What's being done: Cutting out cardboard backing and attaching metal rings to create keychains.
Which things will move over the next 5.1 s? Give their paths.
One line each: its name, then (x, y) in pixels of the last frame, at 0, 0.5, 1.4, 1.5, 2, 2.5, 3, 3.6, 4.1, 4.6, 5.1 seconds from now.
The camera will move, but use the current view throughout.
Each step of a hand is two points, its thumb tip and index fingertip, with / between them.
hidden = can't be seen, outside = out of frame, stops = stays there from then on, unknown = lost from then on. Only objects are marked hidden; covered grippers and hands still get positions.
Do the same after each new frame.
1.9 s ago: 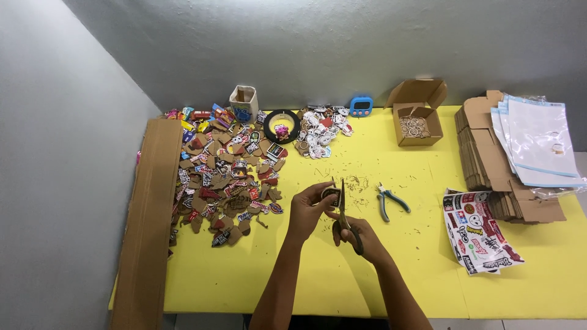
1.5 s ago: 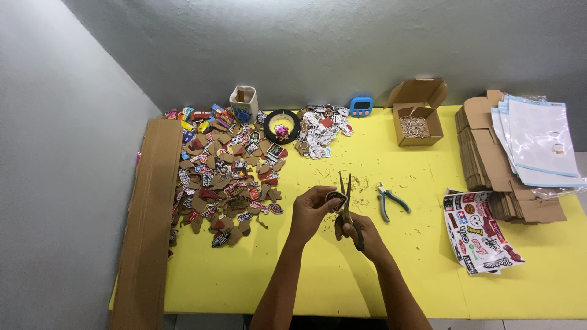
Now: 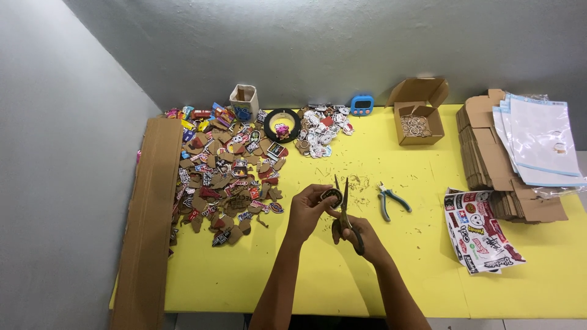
black-handled scissors: (344, 218) (346, 217) (345, 219) (345, 218) (346, 218) (345, 216) (346, 218) (344, 219) (343, 218) (344, 214) (428, 195)
black sticker cardboard cutout: (331, 197) (332, 197) (331, 196) (332, 196) (334, 196) (334, 195) (333, 194) (332, 196) (331, 196) (331, 195) (313, 187)
left hand: (333, 198)/(331, 186) (333, 197)/(332, 186) (333, 197)/(328, 187) (333, 197)/(329, 189) (336, 196)/(328, 193) (335, 194)/(326, 192) (333, 193)/(330, 186) (331, 195)/(327, 186) (332, 195)/(330, 186) (332, 194)/(329, 183) (309, 189)/(304, 191)
right hand: (342, 230)/(330, 227) (340, 227)/(331, 219) (342, 232)/(331, 214) (341, 231)/(330, 215) (340, 230)/(329, 214) (340, 227)/(331, 214) (343, 233)/(330, 214) (341, 232)/(329, 216) (338, 228)/(327, 220) (334, 229)/(332, 211) (417, 215)/(431, 201)

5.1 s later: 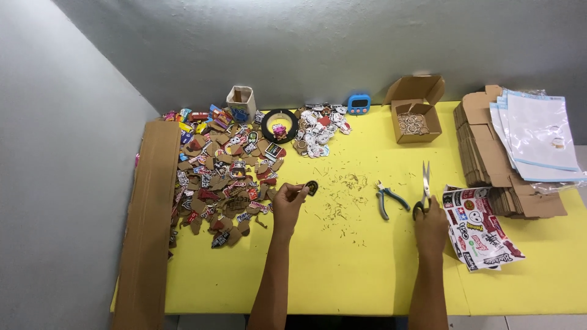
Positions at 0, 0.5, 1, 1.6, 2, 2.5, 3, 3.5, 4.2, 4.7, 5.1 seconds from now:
black sticker cardboard cutout: (311, 188) (316, 191) (325, 197) (330, 204) (331, 205) (331, 205) (331, 205) (331, 205) (330, 204) (328, 196) (329, 196)
left hand: (307, 189)/(302, 191) (311, 194)/(312, 190) (322, 199)/(321, 197) (329, 206)/(325, 200) (329, 208)/(324, 202) (329, 208)/(325, 203) (330, 208)/(325, 202) (329, 207)/(325, 202) (333, 205)/(327, 201) (327, 193)/(329, 191) (327, 195)/(330, 191)
right hand: (416, 214)/(430, 200) (426, 215)/(429, 203) (356, 204)/(359, 200) (345, 200)/(345, 196) (337, 199)/(338, 197) (338, 199)/(342, 199) (339, 199)/(342, 200) (338, 200)/(342, 201) (334, 205)/(336, 203) stops

